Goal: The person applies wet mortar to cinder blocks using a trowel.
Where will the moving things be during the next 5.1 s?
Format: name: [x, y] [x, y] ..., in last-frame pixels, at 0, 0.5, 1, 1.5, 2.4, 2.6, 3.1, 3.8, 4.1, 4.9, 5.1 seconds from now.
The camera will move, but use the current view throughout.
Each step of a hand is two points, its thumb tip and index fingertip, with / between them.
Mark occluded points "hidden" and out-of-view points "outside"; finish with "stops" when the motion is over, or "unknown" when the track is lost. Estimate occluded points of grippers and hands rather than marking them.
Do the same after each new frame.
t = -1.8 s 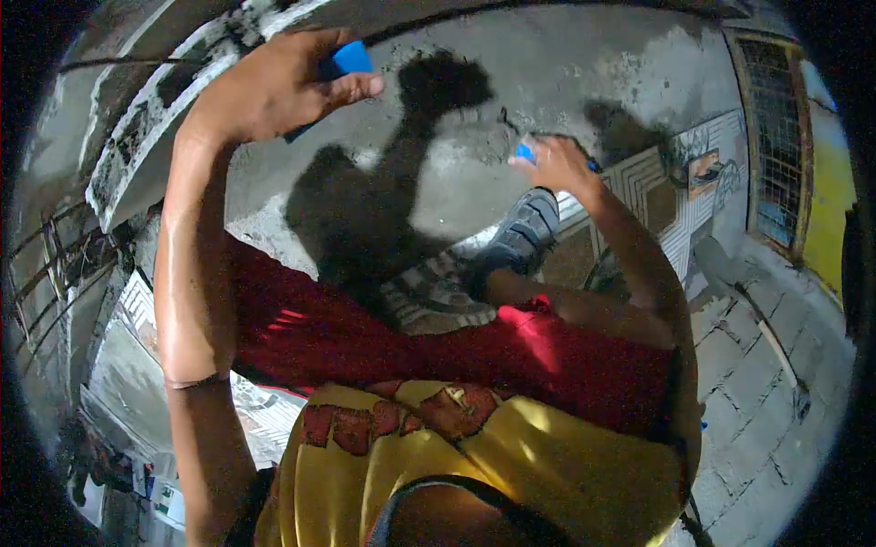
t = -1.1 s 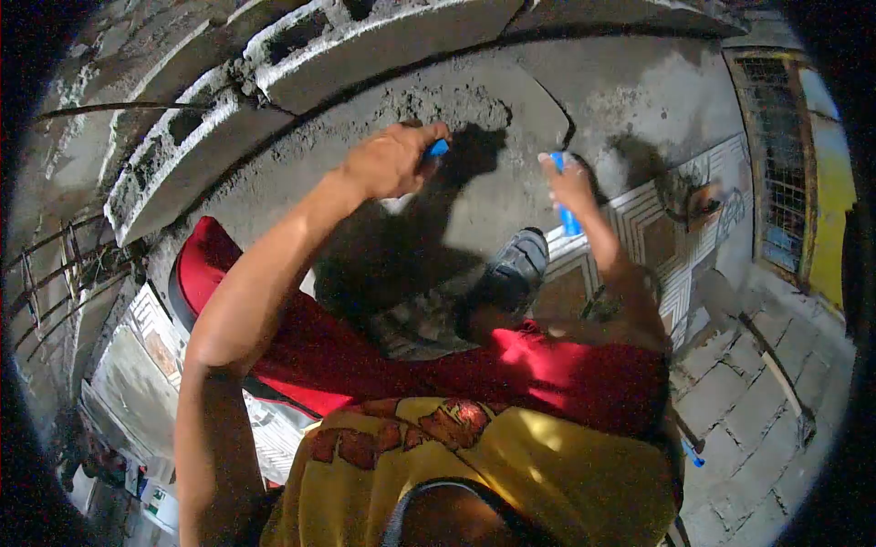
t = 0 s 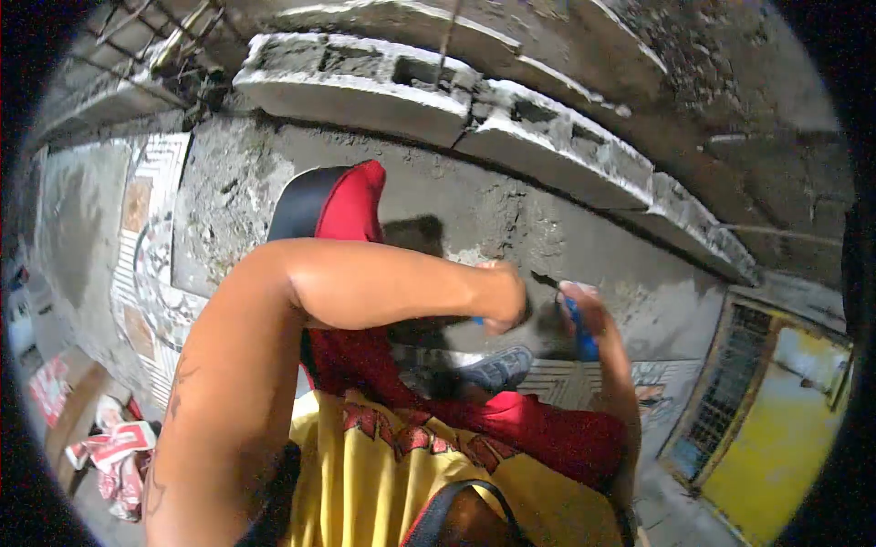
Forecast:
metal trowel with blue handle: [556, 284] [516, 61] [534, 115] [468, 153] [499, 130] [488, 123] [531, 137] [601, 160] [617, 180] [563, 252] [553, 222]
flat blue plastic scraper: [480, 319] hidden hidden hidden hidden hidden [499, 331] [481, 330] [468, 327] [597, 196] [615, 210]
left hand: [484, 328]/[491, 315] [501, 318]/[517, 305] [491, 321]/[494, 310] [488, 347]/[495, 330] [496, 327]/[492, 307] [494, 333]/[502, 316] [493, 336]/[508, 323] [486, 348]/[488, 324] [490, 348]/[488, 324] [655, 206]/[636, 190] [649, 229]/[633, 207]
right hand: [561, 283]/[563, 298] [541, 90]/[571, 78] [533, 145]/[560, 133] [466, 168]/[479, 188] [504, 165]/[522, 149] [488, 165]/[506, 153] [522, 161]/[544, 164] [592, 181]/[611, 179] [613, 211]/[625, 198] [559, 265]/[568, 258] [557, 236]/[560, 226]

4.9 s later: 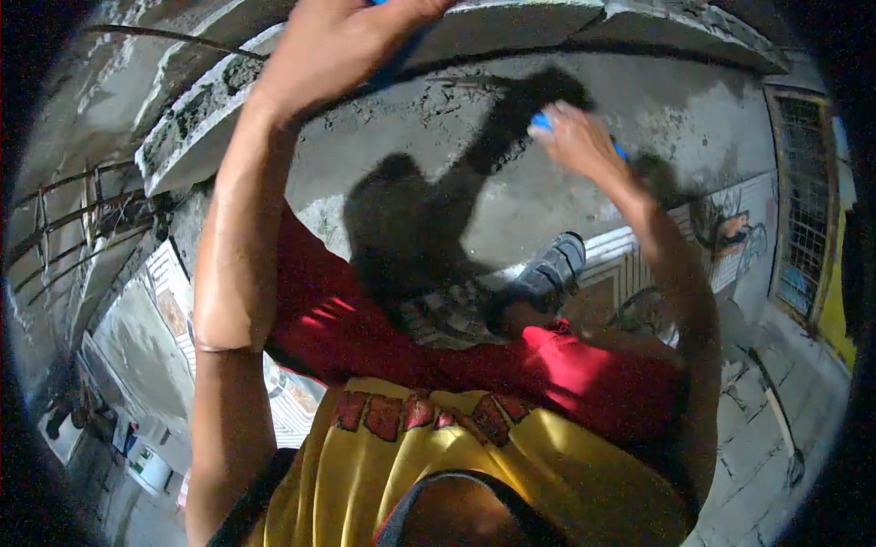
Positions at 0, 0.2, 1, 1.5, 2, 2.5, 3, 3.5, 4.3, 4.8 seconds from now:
metal trowel with blue handle: [531, 114] [510, 86] [532, 164] [535, 149] outside [373, 50] [407, 19] [555, 115] [454, 157] [539, 156]
flat blue plastic scraper: [391, 41] [442, 33] [423, 215] [441, 259] [458, 249] [469, 243] [463, 248] [450, 302] hidden hidden
left hand: outside [518, 16]/[486, 7] [459, 228]/[454, 192] [461, 266]/[459, 250] [468, 270]/[477, 243] [476, 265]/[485, 238] [478, 268]/[480, 241] [454, 300]/[464, 289] [457, 279]/[463, 275] [458, 283]/[468, 268]
right hand: [535, 131]/[544, 117] [523, 99]/[521, 86] [528, 169]/[527, 179] [546, 143]/[551, 165] outside [374, 66]/[415, 59] [432, 48]/[443, 39] [550, 141]/[565, 131] [455, 181]/[471, 167] [535, 179]/[549, 173]

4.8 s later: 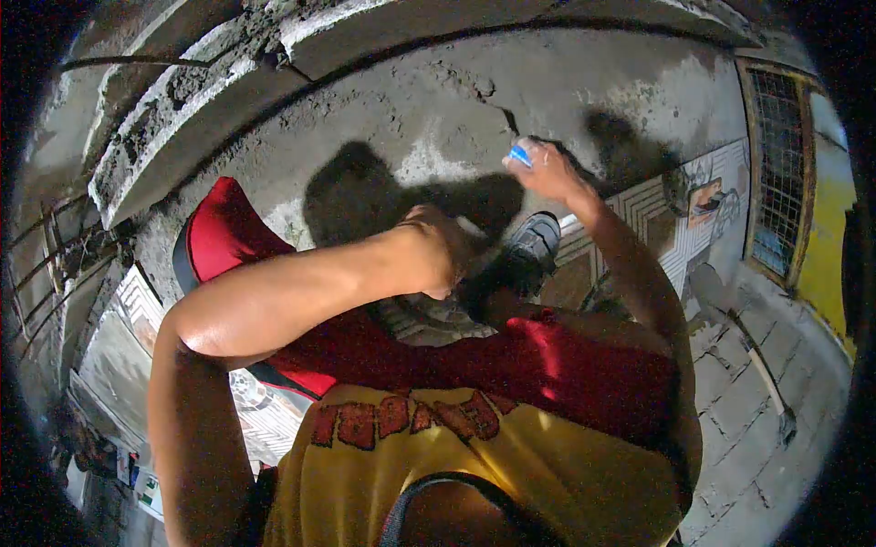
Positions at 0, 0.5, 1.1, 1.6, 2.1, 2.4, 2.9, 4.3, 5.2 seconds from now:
metal trowel with blue handle: [511, 139] [500, 138] [500, 147] outside [548, 33] outside outside [512, 122] [514, 51]
flat blue plastic scraper: hidden hidden [419, 269] [436, 261] [424, 247] [426, 246] [417, 244] hidden [411, 239]
left hand: [438, 284]/[447, 265] [449, 292]/[481, 261] [425, 271]/[428, 256] [443, 267]/[447, 246] [439, 255]/[445, 235] [448, 256]/[447, 235] [450, 255]/[443, 232] [432, 261]/[428, 246] [448, 240]/[433, 219]
right hand: [508, 164]/[521, 157] [491, 142]/[498, 162] [510, 140]/[511, 160] outside [566, 74]/[576, 50] [612, 16]/[633, 14] [652, 7]/[674, 14] [511, 137]/[527, 136] [527, 60]/[533, 41]

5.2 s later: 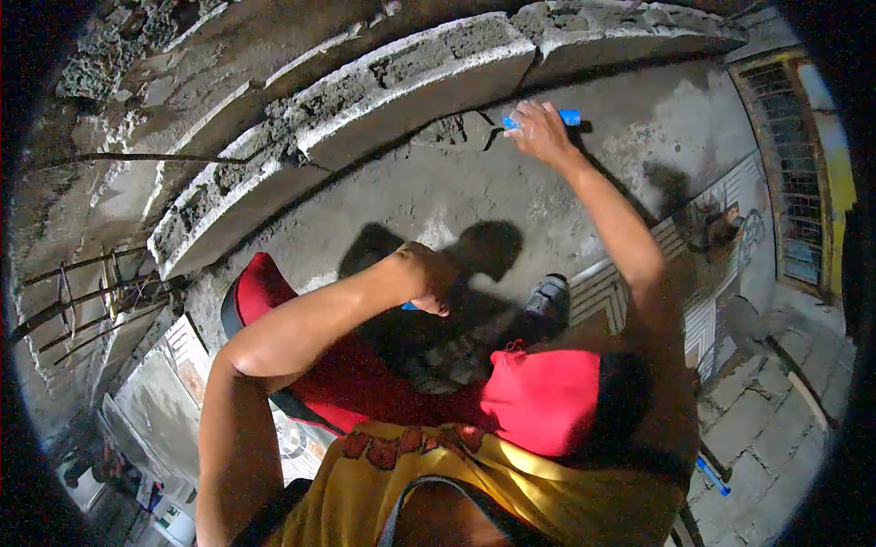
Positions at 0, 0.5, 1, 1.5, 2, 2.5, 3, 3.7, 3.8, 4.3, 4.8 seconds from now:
metal trowel with blue handle: [497, 127] [609, 93] [635, 50] [617, 47] [598, 46] [634, 52] [675, 56] [691, 57] [681, 47] [691, 43] [695, 168]
flat blue plastic scraper: [413, 306] [411, 311] [409, 312] [428, 312] [425, 315] [421, 311] [432, 308] [431, 277] [445, 260] [490, 319] [547, 396]
left hand: [443, 306]/[433, 289] [444, 321]/[458, 275] [445, 317]/[458, 275] [454, 324]/[469, 280] [458, 325]/[456, 294] [458, 328]/[450, 290] [469, 323]/[464, 287] [462, 283]/[446, 262] [462, 277]/[444, 261] [510, 279]/[482, 264] [563, 375]/[557, 369]
right hand: [509, 134]/[512, 115] [624, 102]/[637, 101] [642, 45]/[638, 63] [624, 45]/[625, 71] [594, 43]/[593, 71] [640, 58]/[633, 81] [675, 54]/[669, 70] [690, 63]/[693, 67] [688, 58]/[691, 52] [692, 57]/[701, 54] [693, 177]/[693, 190]

